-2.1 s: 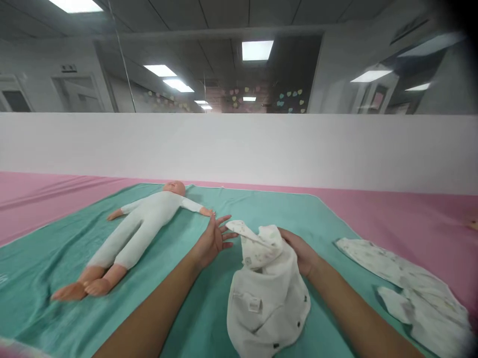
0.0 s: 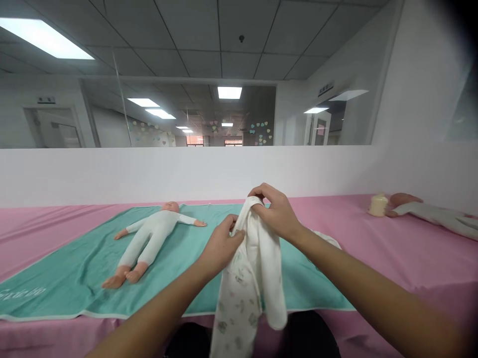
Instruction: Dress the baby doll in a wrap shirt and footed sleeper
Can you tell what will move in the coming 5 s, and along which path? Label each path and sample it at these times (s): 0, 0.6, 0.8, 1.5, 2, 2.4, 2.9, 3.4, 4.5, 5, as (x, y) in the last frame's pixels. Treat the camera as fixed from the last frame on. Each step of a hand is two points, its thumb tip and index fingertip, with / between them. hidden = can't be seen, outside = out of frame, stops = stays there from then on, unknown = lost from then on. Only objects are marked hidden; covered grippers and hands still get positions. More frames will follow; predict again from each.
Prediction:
white patterned wrap shirt: (249, 273) (255, 231) (252, 235) (266, 253) (265, 262) (273, 245) (241, 253) (247, 264) (240, 232) (238, 232)
left hand: (243, 232)/(247, 227) (218, 203)/(226, 200) (222, 200)/(229, 197) (254, 196)/(259, 193) (255, 208)/(265, 205) (235, 210)/(244, 213) (220, 250)/(210, 249) (218, 237)/(214, 237) (230, 237)/(231, 232) (221, 233)/(219, 228)
right hand: (259, 204)/(251, 202) (278, 206)/(281, 205) (278, 209)/(277, 211) (270, 202)/(279, 203) (283, 206)/(289, 205) (291, 213)/(282, 217) (285, 236)/(288, 238) (264, 229)/(272, 234) (263, 227)/(266, 225) (264, 225)/(265, 227)

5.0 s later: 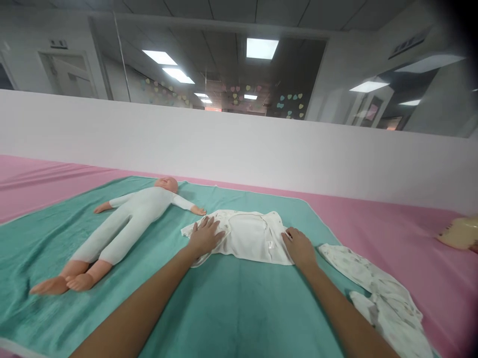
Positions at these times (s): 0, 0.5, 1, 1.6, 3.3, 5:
left hand: (222, 232)/(220, 223) (193, 226)/(191, 227) (188, 216)/(192, 210) (198, 218)/(195, 222) (227, 243)/(230, 234) (221, 234)/(222, 222)
right hand: (285, 234)/(285, 237) (282, 234)/(279, 233) (299, 237)/(303, 235) (286, 234)/(285, 225) (308, 239)/(310, 239) (223, 201)/(223, 205)

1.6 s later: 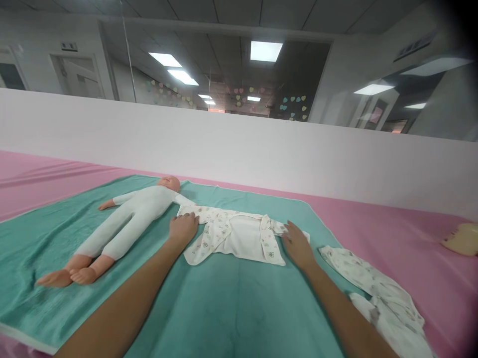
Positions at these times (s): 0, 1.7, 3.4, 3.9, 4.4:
left hand: (199, 217)/(196, 221) (227, 242)/(230, 234) (222, 233)/(222, 221) (232, 245)/(236, 235) (274, 275)/(278, 249)
right hand: (286, 235)/(285, 226) (308, 240)/(311, 240) (224, 200)/(223, 204) (256, 222)/(256, 216) (267, 222)/(267, 223)

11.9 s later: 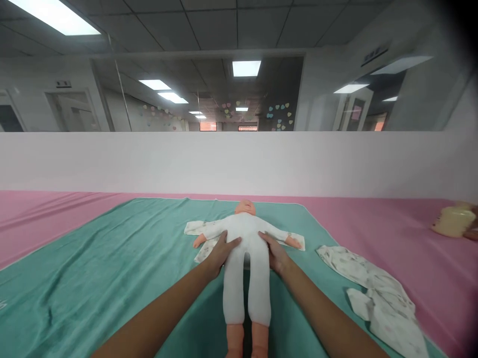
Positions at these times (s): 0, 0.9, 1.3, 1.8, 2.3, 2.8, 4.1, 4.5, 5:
white patterned wrap shirt: (209, 246) (234, 244) (221, 244) (261, 241) (263, 245) (261, 244) (256, 242) (263, 244) (267, 247)
baby doll with white cloth body: (246, 244) (246, 237) (246, 234) (220, 238) (223, 237) (224, 235) (224, 235) (229, 235) (228, 235)
left hand: (242, 239)/(232, 231) (220, 233)/(220, 232) (215, 218)/(215, 223) (215, 211)/(216, 214) (222, 210)/(224, 216) (218, 219)/(220, 218) (219, 212)/(222, 213) (226, 222)/(225, 215) (227, 209)/(226, 212)

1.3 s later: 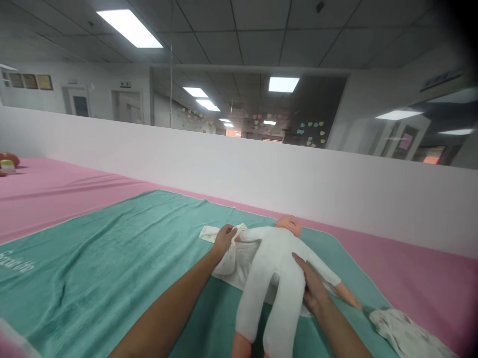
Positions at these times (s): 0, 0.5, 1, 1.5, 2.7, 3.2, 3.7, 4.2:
white patterned wrap shirt: (239, 259) (291, 270) (293, 276) (289, 272) (287, 271) (290, 273) (294, 278) (283, 273)
baby doll with white cloth body: (276, 257) (243, 253) (247, 253) (248, 251) (248, 252) (253, 252) (253, 252) (251, 256)
left hand: (236, 227)/(235, 233) (239, 219)/(239, 224) (247, 221)/(248, 228) (241, 230)/(242, 229) (247, 223)/(249, 224) (248, 235)/(248, 227) (251, 220)/(249, 223) (272, 243)/(275, 229)
right hand: (292, 254)/(291, 251) (256, 246)/(260, 242) (260, 247)/(257, 242) (260, 246)/(257, 242) (261, 246)/(254, 243) (262, 247)/(257, 242) (263, 250)/(259, 243) (258, 261)/(257, 242)

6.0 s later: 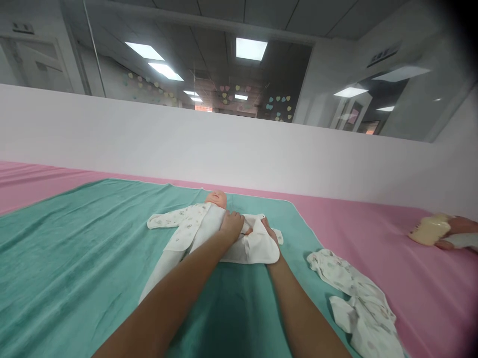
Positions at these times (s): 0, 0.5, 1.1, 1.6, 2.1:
white patterned wrap shirt: (250, 245) (228, 238) (223, 229) (216, 228) (211, 232)
baby doll with white cloth body: (203, 229) (199, 241) (196, 247) (196, 247) hidden
left hand: (240, 226)/(241, 221) (240, 218)/(236, 223) (214, 202)/(214, 205) (197, 224)/(201, 214) unknown
right hand: (263, 220)/(260, 218) (235, 224)/(234, 218) (196, 259)/(199, 236) (194, 265)/(189, 270) (228, 241)/(232, 255)

